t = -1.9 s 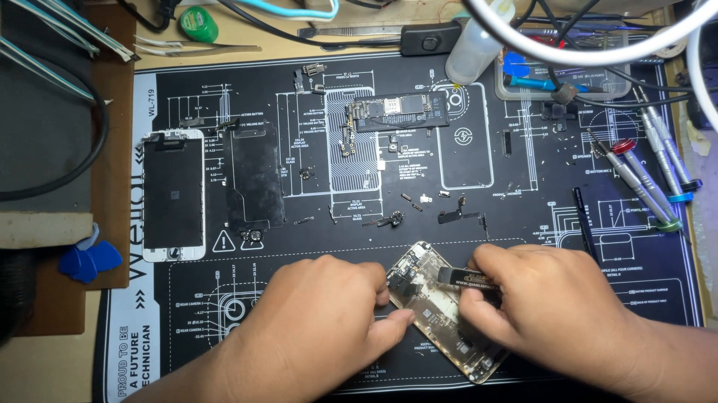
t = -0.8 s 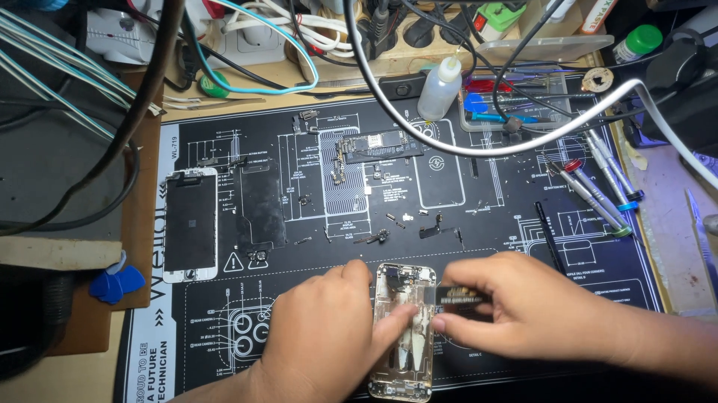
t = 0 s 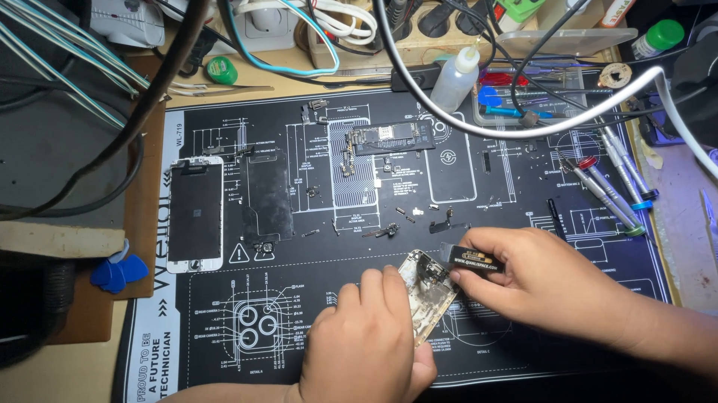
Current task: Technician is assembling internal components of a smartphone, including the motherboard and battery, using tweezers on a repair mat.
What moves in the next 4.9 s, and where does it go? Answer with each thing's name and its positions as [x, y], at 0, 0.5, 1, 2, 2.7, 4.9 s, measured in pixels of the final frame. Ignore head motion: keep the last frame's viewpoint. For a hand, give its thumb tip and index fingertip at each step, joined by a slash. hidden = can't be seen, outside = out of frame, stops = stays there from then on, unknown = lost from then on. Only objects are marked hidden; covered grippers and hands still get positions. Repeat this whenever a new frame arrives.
gold phone rear housing: [417, 305] [402, 293] [404, 291] stops
flat black pry tool with QR label: [477, 260] [491, 261] [468, 263] [464, 260] [466, 238] [652, 194]
left hand: [411, 347]/[384, 279] [405, 338]/[369, 257] [416, 331]/[369, 251] stops
right hand: [455, 280]/[470, 280] [461, 265]/[469, 261] [439, 266]/[447, 261] [436, 264]/[444, 261] [441, 253]/[449, 247] [636, 203]/[660, 210]

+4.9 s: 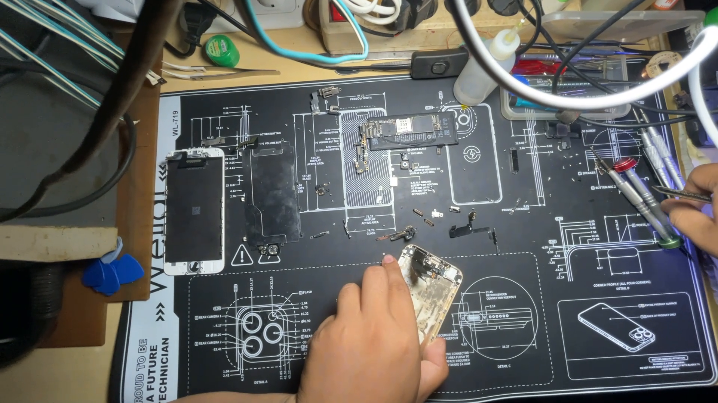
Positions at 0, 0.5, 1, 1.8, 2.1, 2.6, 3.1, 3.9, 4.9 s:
flat black pry tool with QR label: [684, 195] [594, 261] [504, 263] [498, 277] [499, 265] [500, 285] [495, 251] [498, 288] [494, 297]
right hand: [666, 204]/[692, 212] [561, 255]/[547, 267] [471, 268]/[464, 250] [463, 277]/[459, 261] [464, 270]/[458, 257] [463, 283]/[457, 262] [463, 262]/[452, 254] [458, 282]/[449, 263] [451, 283]/[442, 259]

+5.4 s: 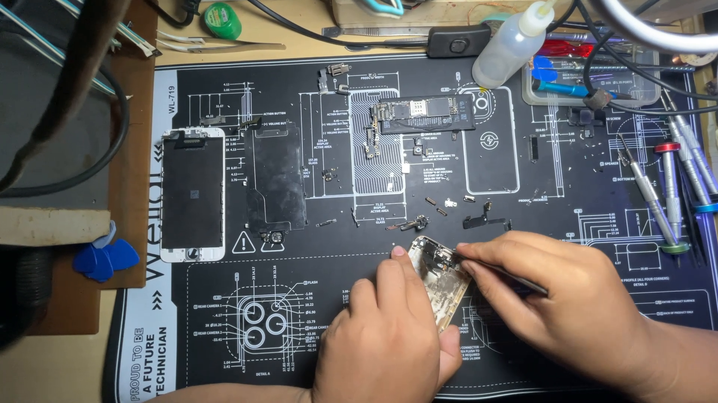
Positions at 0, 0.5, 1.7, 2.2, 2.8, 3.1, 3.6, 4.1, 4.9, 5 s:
flat black pry tool with QR label: [512, 278] [511, 257] [512, 257] [512, 255] [512, 253] [508, 291] [515, 250] [519, 261] [519, 274] [516, 257]
right hand: [469, 271]/[463, 255] [475, 261]/[467, 248] [477, 263]/[461, 253] [475, 288]/[475, 268] [484, 262]/[489, 252] [479, 283]/[484, 267] [481, 259]/[483, 251] [479, 272]/[479, 256] [477, 276]/[476, 259] [478, 266]/[477, 255]

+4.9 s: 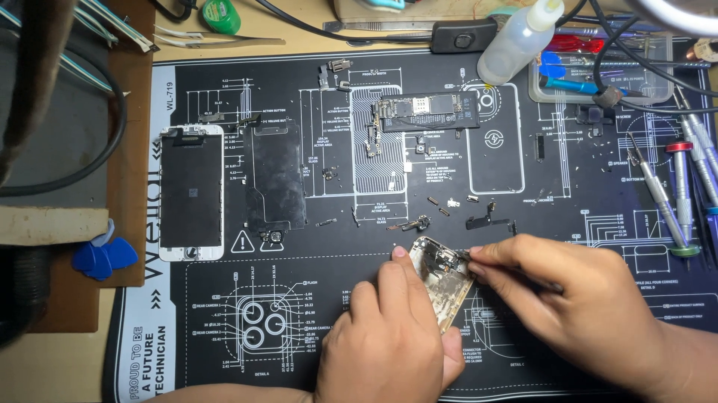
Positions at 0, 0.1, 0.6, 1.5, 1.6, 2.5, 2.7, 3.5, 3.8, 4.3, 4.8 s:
gold phone rear housing: [442, 292] [442, 292] [442, 293] [454, 300] [446, 315] [431, 326] [429, 329] [488, 348] [502, 345] stops
flat black pry tool with QR label: [523, 276] [520, 259] [522, 262] [573, 279] [580, 284] [550, 290] hidden hidden hidden hidden hidden
left hand: [444, 330]/[395, 248] [444, 331]/[396, 248] [443, 334]/[396, 248] [455, 266]/[450, 264] [441, 267]/[443, 266] [412, 273]/[422, 288] [417, 278]/[422, 286] [451, 278]/[461, 277] [474, 291]/[468, 291] [476, 287]/[472, 286] [468, 283]/[470, 284]
right hand: [479, 278]/[478, 261] [481, 268]/[480, 257] [484, 270]/[480, 253] [537, 285]/[551, 288] [563, 300]/[566, 294] [545, 308]/[554, 281] [487, 312]/[491, 258] [494, 278]/[472, 261] [508, 280]/[479, 250] [505, 281]/[474, 250] [505, 281]/[473, 249]

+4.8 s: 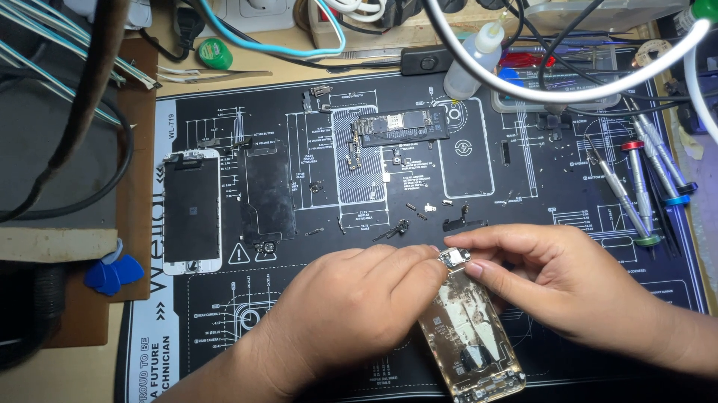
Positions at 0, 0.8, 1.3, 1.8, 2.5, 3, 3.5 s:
gold phone rear housing: [466, 327] [440, 322] [439, 324] [437, 326] [437, 323] [432, 318] [433, 318]
black tweezers: [662, 213] [662, 213] [661, 202] [661, 194] [603, 203] [551, 238] [528, 278]
left hand: [430, 271]/[432, 271] [432, 299]/[437, 256] [430, 302]/[438, 253] [428, 303]/[437, 259] [422, 304]/[430, 276] [418, 298]/[426, 275] [421, 295]/[427, 270]
right hand: [473, 273]/[445, 246] [638, 221]/[637, 215] [649, 194]/[676, 204] [668, 223]/[683, 223] [525, 232]/[531, 210] [502, 259]/[498, 247] [480, 280]/[473, 258]

